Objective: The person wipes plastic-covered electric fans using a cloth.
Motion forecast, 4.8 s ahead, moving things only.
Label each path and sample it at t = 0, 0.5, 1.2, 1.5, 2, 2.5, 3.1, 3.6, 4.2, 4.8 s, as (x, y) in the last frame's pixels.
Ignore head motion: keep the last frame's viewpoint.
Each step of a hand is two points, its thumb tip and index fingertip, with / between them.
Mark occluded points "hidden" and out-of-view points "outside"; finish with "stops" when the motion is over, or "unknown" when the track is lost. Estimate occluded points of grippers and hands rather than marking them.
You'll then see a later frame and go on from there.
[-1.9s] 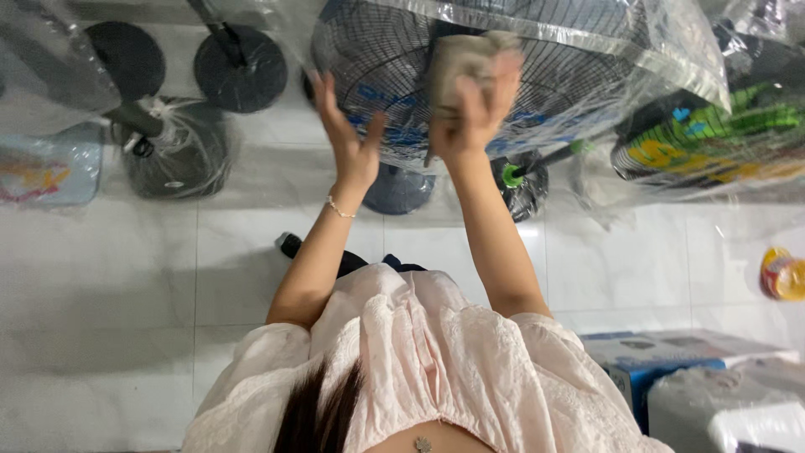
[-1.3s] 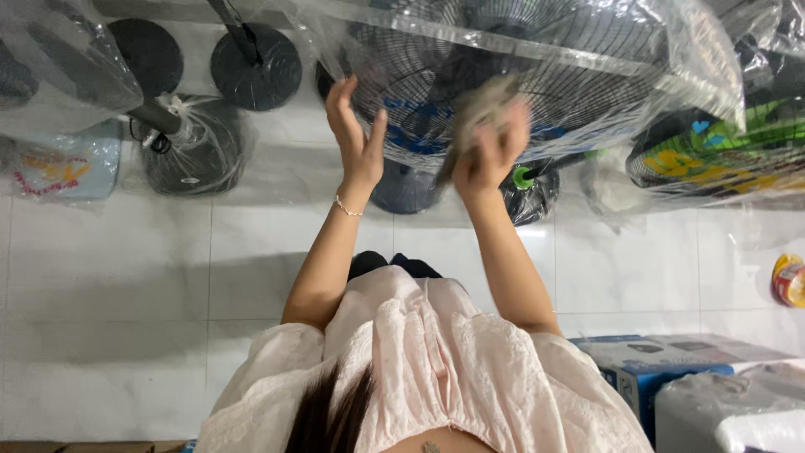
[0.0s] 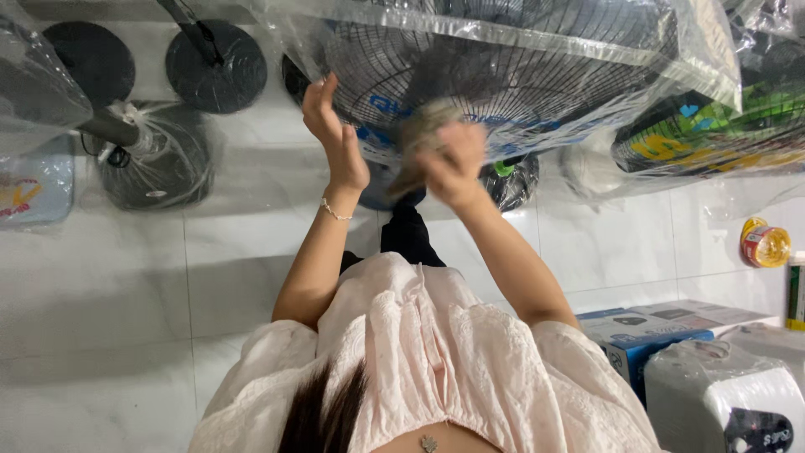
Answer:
grey-beige cloth: (425, 138) (411, 155) (453, 136) (464, 150) (432, 159) (361, 84) (485, 141) (462, 169) (531, 135) (595, 97)
plastic-covered black and blue fan: (491, 60) (488, 66) (479, 63) (482, 66) (486, 63) (495, 67) (472, 71) (478, 63) (498, 54) (528, 89)
left hand: (350, 127)/(336, 79) (364, 133)/(337, 84) (425, 110)/(423, 78) (430, 118)/(424, 86) (372, 114)/(345, 47) (308, 122)/(314, 38) (415, 132)/(392, 102) (434, 135)/(427, 95) (514, 139)/(513, 81) (573, 173)/(580, 110)
right hand: (424, 151)/(419, 148) (403, 170)/(388, 163) (438, 160)/(435, 158) (454, 169)/(452, 165) (423, 170)/(410, 165) (362, 120)/(349, 106) (472, 163)/(474, 158) (457, 184)/(448, 180) (496, 157)/(497, 154) (567, 133)/(576, 129)

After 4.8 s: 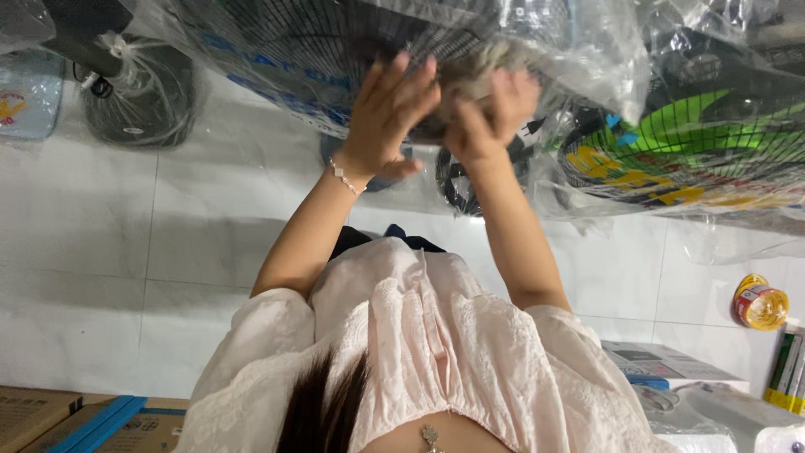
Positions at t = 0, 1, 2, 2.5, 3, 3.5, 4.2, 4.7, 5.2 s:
grey-beige cloth: (478, 78) (469, 129) (454, 162) (471, 137) (457, 75) (400, 153) (354, 142) (320, 135) (276, 66)
plastic-covered black and blue fan: (365, 44) (396, 47) (395, 36) (394, 42) (395, 46) (393, 38) (344, 27) (306, 13) outside
left hand: (423, 158)/(431, 82) (485, 121)/(500, 54) (476, 109)/(490, 59) (477, 105)/(490, 54) (385, 100)/(380, 44) (360, 80)/(361, 38) (272, 83)/(213, 23) (215, 53)/outside (154, 67)/(171, 3)
right hand: (448, 117)/(454, 112) (441, 144)/(442, 140) (455, 167)/(452, 161) (463, 149)/(476, 133) (442, 109)/(458, 96) (399, 161)/(394, 161) (350, 153)/(341, 147) (321, 151)/(308, 144) (282, 93)/(273, 87)

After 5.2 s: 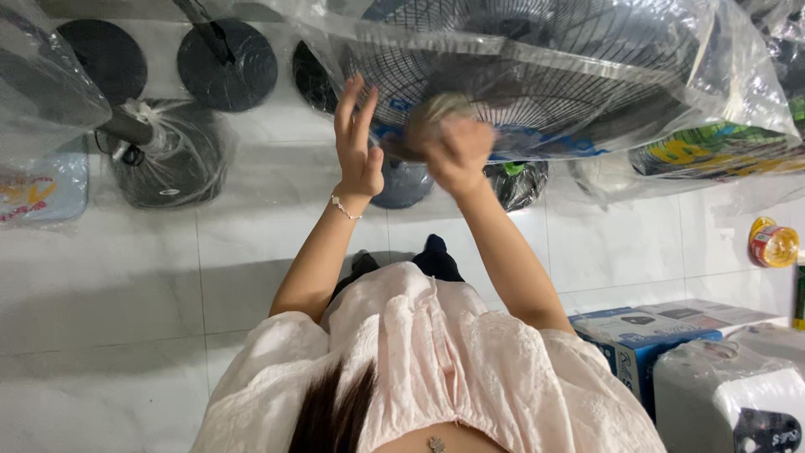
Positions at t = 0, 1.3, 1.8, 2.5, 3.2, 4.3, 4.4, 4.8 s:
grey-beige cloth: (438, 123) (477, 163) (432, 161) (412, 153) (562, 149) (709, 274) (722, 260) outside
plastic-covered black and blue fan: (522, 69) (512, 74) (504, 70) (503, 68) (467, 80) (471, 101) stops
plastic-covered fan with green blades: (727, 145) (727, 145) (727, 145) (727, 145) (727, 145) (727, 145) (727, 145) (774, 107)
left hand: (376, 148)/(375, 91) (369, 131)/(357, 97) (371, 135)/(355, 104) (356, 131)/(355, 99) (493, 196)/(506, 158) (718, 249)/(746, 211) (730, 230)/(758, 191) (796, 128)/(794, 85)
right hand: (440, 144)/(440, 142) (469, 182)/(465, 177) (430, 176)/(416, 167) (406, 169)/(393, 154) (535, 167)/(571, 155) (733, 278)/(716, 264) (739, 264)/(728, 251) outside

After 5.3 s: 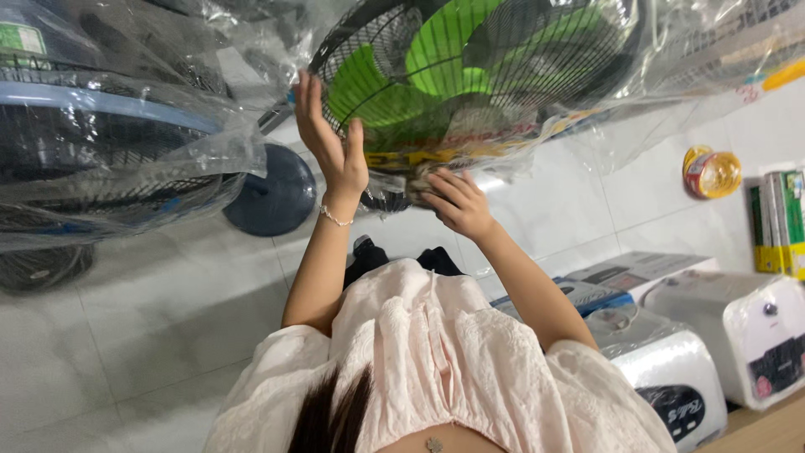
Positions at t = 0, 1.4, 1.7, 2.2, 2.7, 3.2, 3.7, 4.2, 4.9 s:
grey-beige cloth: (435, 184) (500, 158) (562, 147) (492, 168) (483, 87) (504, 154) (441, 171) (447, 108) (411, 117)
plastic-covered fan with green blades: (465, 63) (463, 68) (454, 71) (469, 72) (476, 76) (475, 70) (465, 69) (463, 71) (452, 84)
left hand: (353, 120)/(313, 78) (497, 103)/(486, 60) (508, 105)/(501, 58) (508, 94)/(509, 53) (492, 143)/(478, 64) (485, 150)/(481, 63) (399, 161)/(435, 77) (302, 144)/(317, 91) (263, 124)/(308, 83)
right hand: (437, 198)/(424, 191) (499, 173)/(491, 168) (555, 159)/(568, 160) (497, 181)/(486, 174) (479, 127)/(473, 115) (505, 172)/(506, 169) (443, 184)/(432, 180) (426, 146)/(425, 126) (394, 141)/(381, 132)

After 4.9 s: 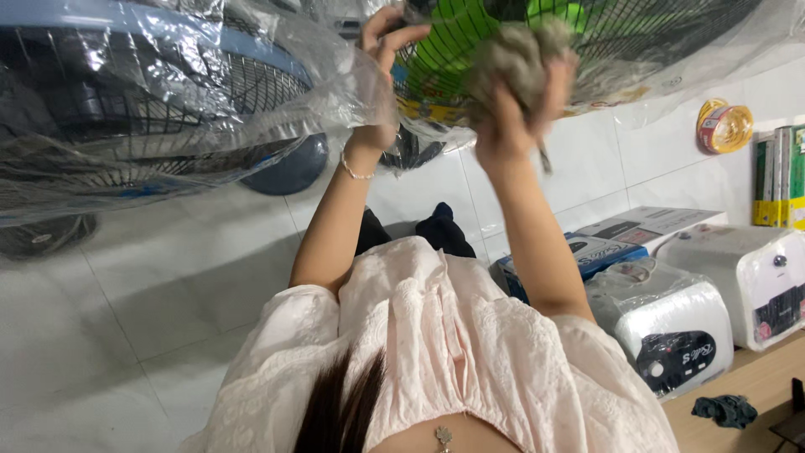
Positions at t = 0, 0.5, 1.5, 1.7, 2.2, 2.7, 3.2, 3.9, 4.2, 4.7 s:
grey-beige cloth: (518, 69) (465, 139) (597, 136) (614, 67) (589, 140) (656, 55) (699, 78) (621, 106) (700, 24) (584, 141)
plastic-covered fan with green blades: (547, 31) (554, 34) (495, 39) (484, 26) (477, 16) (467, 21) (469, 30) (465, 34) (446, 46) (452, 63)
left hand: (381, 78)/(422, 29) (420, 74)/(408, 14) (521, 109)/(527, 69) (593, 118)/(618, 68) (632, 68)/(639, 13) (734, 32)/outside (774, 28)/outside (783, 17)/outside (731, 45)/outside (770, 46)/(786, 15)
right hand: (490, 98)/(484, 87) (466, 160)/(455, 152) (578, 159)/(584, 141) (574, 106)/(609, 85) (590, 156)/(605, 126) (621, 85)/(644, 67) (669, 108)/(715, 81) (615, 115)/(622, 89) (663, 47)/(713, 22) (582, 155)/(586, 129)

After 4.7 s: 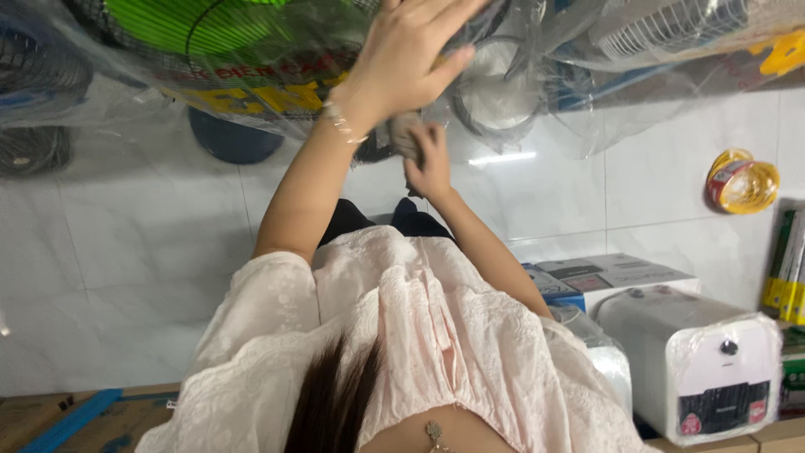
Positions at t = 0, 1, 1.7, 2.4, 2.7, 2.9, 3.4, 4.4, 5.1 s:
grey-beige cloth: (409, 141) (442, 172) (648, 227) outside (781, 8) (744, 45) outside (706, 65) (713, 61)
plastic-covered fan with green blades: (258, 28) outside (333, 39) stops
left hand: (464, 34)/outside (328, 118)/(326, 71) (628, 188)/(641, 168) (769, 15)/outside outside outside outside outside outside
right hand: (410, 158)/(409, 128) (444, 190)/(451, 156) (688, 226)/(667, 204) outside (746, 26)/(768, 30) (719, 68)/(733, 61) (757, 18)/(790, 10) (691, 88)/(685, 81) (695, 92)/(695, 75)

